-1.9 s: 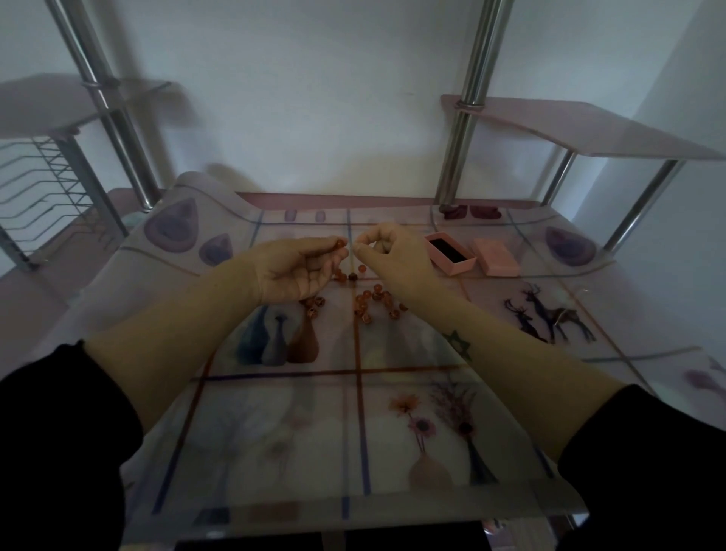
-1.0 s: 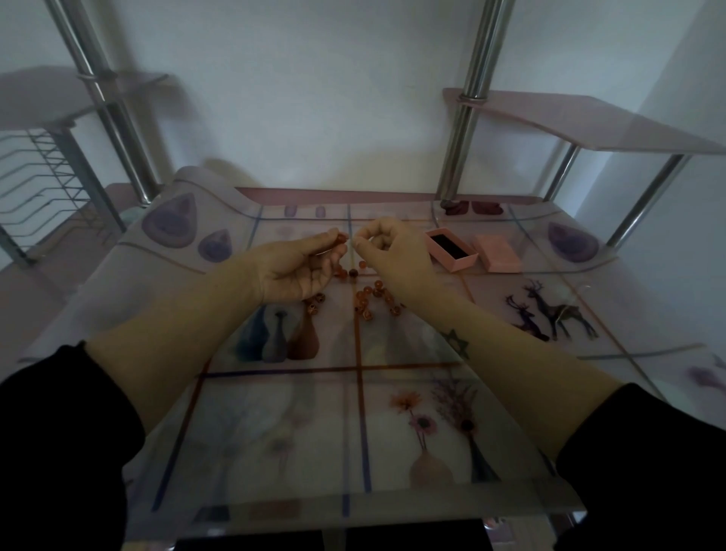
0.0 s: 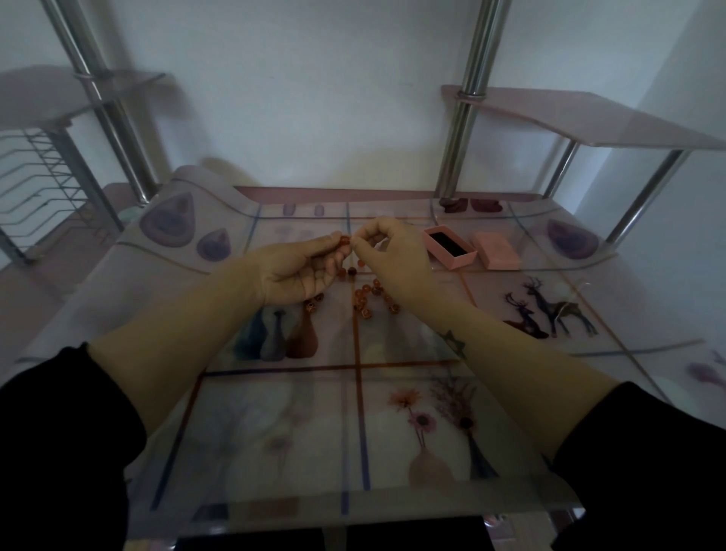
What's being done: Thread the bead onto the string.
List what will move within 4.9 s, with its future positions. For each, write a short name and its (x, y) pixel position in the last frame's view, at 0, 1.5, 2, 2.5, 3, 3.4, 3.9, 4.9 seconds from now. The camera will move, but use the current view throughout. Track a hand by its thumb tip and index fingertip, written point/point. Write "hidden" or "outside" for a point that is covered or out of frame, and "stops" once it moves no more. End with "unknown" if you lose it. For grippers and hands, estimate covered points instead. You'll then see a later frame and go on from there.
orange bead: (344, 240) (344, 238) (346, 238) (345, 238) (345, 239) (345, 242) (346, 242) (368, 263)
left hand: (342, 238)/(352, 243) (340, 238)/(350, 239) (341, 239)/(353, 237) (340, 241)/(352, 237) (344, 240)/(352, 237) (343, 241)/(351, 242) (348, 242)/(351, 244) (343, 179)/(346, 190)
right hand: (354, 238)/(355, 240) (356, 236)/(359, 237) (355, 239)/(357, 240) (355, 240)/(358, 240) (355, 240)/(356, 241) (353, 242)/(352, 239) (351, 244)/(351, 227) (376, 256)/(371, 243)

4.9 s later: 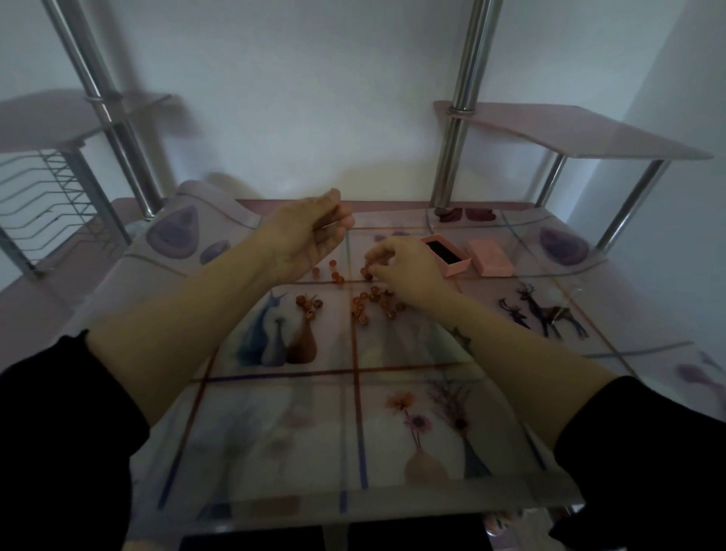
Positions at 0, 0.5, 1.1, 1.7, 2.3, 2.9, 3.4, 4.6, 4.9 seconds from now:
dark brown bead: hidden (377, 318) (377, 318) (381, 321) (379, 319) (353, 260) (342, 247) (346, 253) (347, 253)
left hand: (339, 191)/(342, 202) (345, 212)/(351, 218) (347, 244)/(341, 245) (384, 320)/(387, 312) (378, 319)/(385, 314) (349, 259)/(355, 264) (341, 244)/(345, 248) (345, 250)/(349, 254) (346, 252)/(351, 255)
right hand: (373, 264)/(368, 252) (363, 232)/(351, 235) (355, 242)/(358, 243) (367, 257)/(367, 261) (372, 256)/(370, 261) (367, 250)/(368, 255) (360, 249)/(363, 251) stops

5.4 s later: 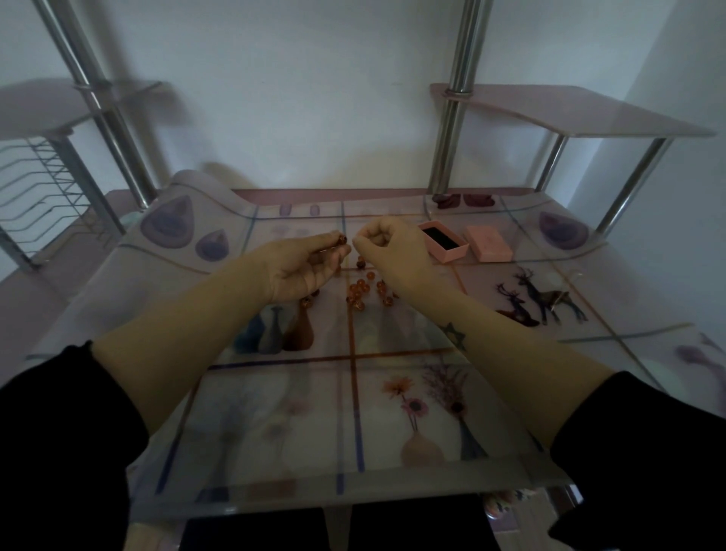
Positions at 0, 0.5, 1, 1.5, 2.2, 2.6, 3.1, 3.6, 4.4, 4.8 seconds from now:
orange bead: (362, 260) hidden hidden hidden (355, 270) (351, 267) (350, 267) (349, 267) hidden hidden
dark brown bead: (343, 239) (341, 239) (345, 242) (344, 243) (361, 264) (357, 262) (357, 261) (357, 263) hidden hidden
orange bead: hidden hidden hidden hidden (312, 260) (312, 260) (312, 260) (312, 259) (324, 245) (324, 241)
left hand: (341, 237)/(346, 241) (340, 238)/(345, 242) (344, 244)/(350, 246) (342, 240)/(347, 244) (339, 181)/(341, 187) (339, 200)/(342, 202) (322, 239)/(323, 231) (315, 258)/(319, 248) (322, 245)/(330, 247) (324, 240)/(335, 236)
right hand: (357, 237)/(358, 242) (354, 241)/(359, 244) (355, 242)/(358, 246) (350, 244)/(350, 244) (361, 241)/(355, 240) (354, 224)/(342, 214) (352, 225)/(352, 229) (342, 240)/(342, 246) (338, 237)/(338, 244) (340, 236)/(340, 239)

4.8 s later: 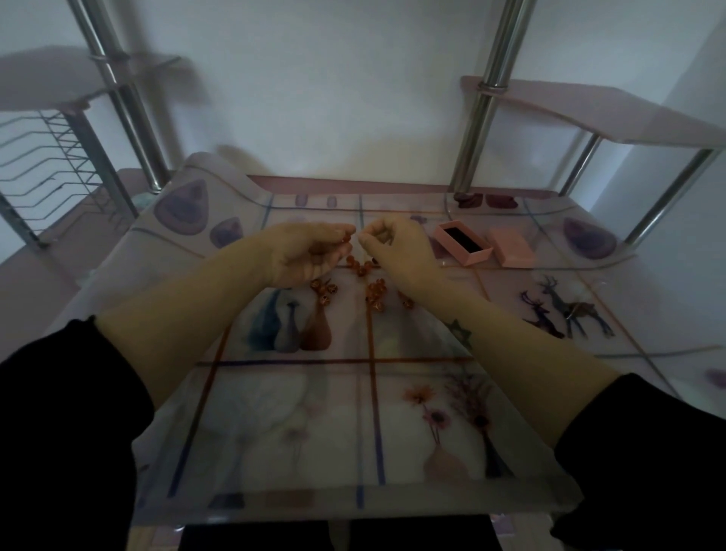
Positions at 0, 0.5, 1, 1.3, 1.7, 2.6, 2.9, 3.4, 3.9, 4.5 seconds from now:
left hand: (344, 236)/(356, 232) (348, 246)/(353, 233) (354, 247)/(351, 237) (354, 247)/(350, 237) (354, 249)/(350, 238) (352, 252)/(349, 240) stops

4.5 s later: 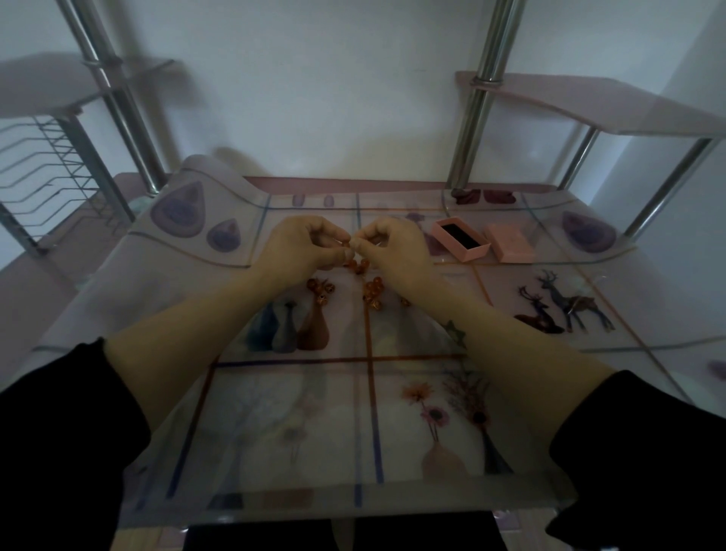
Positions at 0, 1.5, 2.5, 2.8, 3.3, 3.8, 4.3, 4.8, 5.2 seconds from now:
right hand: (352, 237)/(353, 240) (356, 242)/(355, 247) (366, 231)/(364, 233) (363, 233)/(365, 235) (362, 236)/(365, 239) (361, 237)/(363, 239) (358, 238)/(361, 241) stops

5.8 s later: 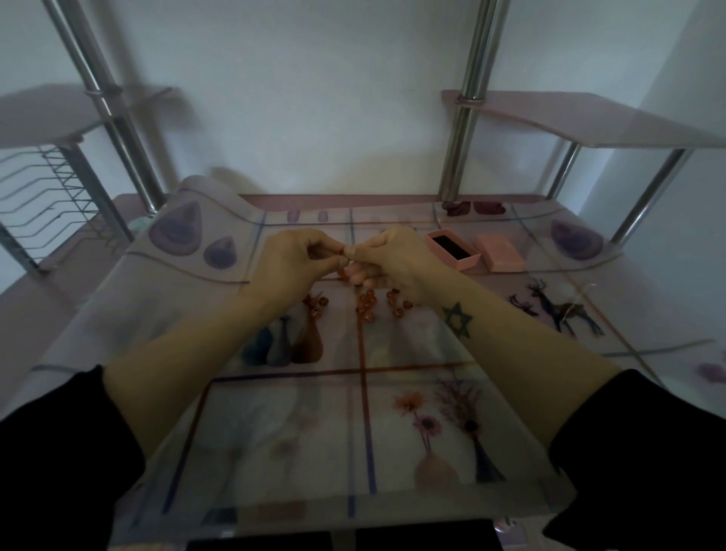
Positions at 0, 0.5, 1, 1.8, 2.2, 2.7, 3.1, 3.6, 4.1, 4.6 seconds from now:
dark brown bead: (323, 301) (323, 301) (323, 301) (323, 301) (323, 301) (325, 302) (325, 303) (340, 261) stops
left hand: (346, 258)/(345, 249) (347, 264)/(351, 250) (339, 217)/(342, 200) (338, 246)/(341, 238) (336, 290)/(329, 286) (329, 298)/(331, 289) (334, 290)/(327, 287) (336, 270)/(343, 259) (331, 264)/(337, 252) (335, 266)/(339, 254)
right hand: (346, 249)/(346, 260) (348, 257)/(348, 267) (365, 255)/(357, 249) (347, 246)/(349, 249) (346, 257)/(347, 263) (347, 267)/(349, 274) (348, 263)/(349, 270) (356, 243)/(356, 250) (352, 250)/(355, 254) (352, 250)/(355, 254)

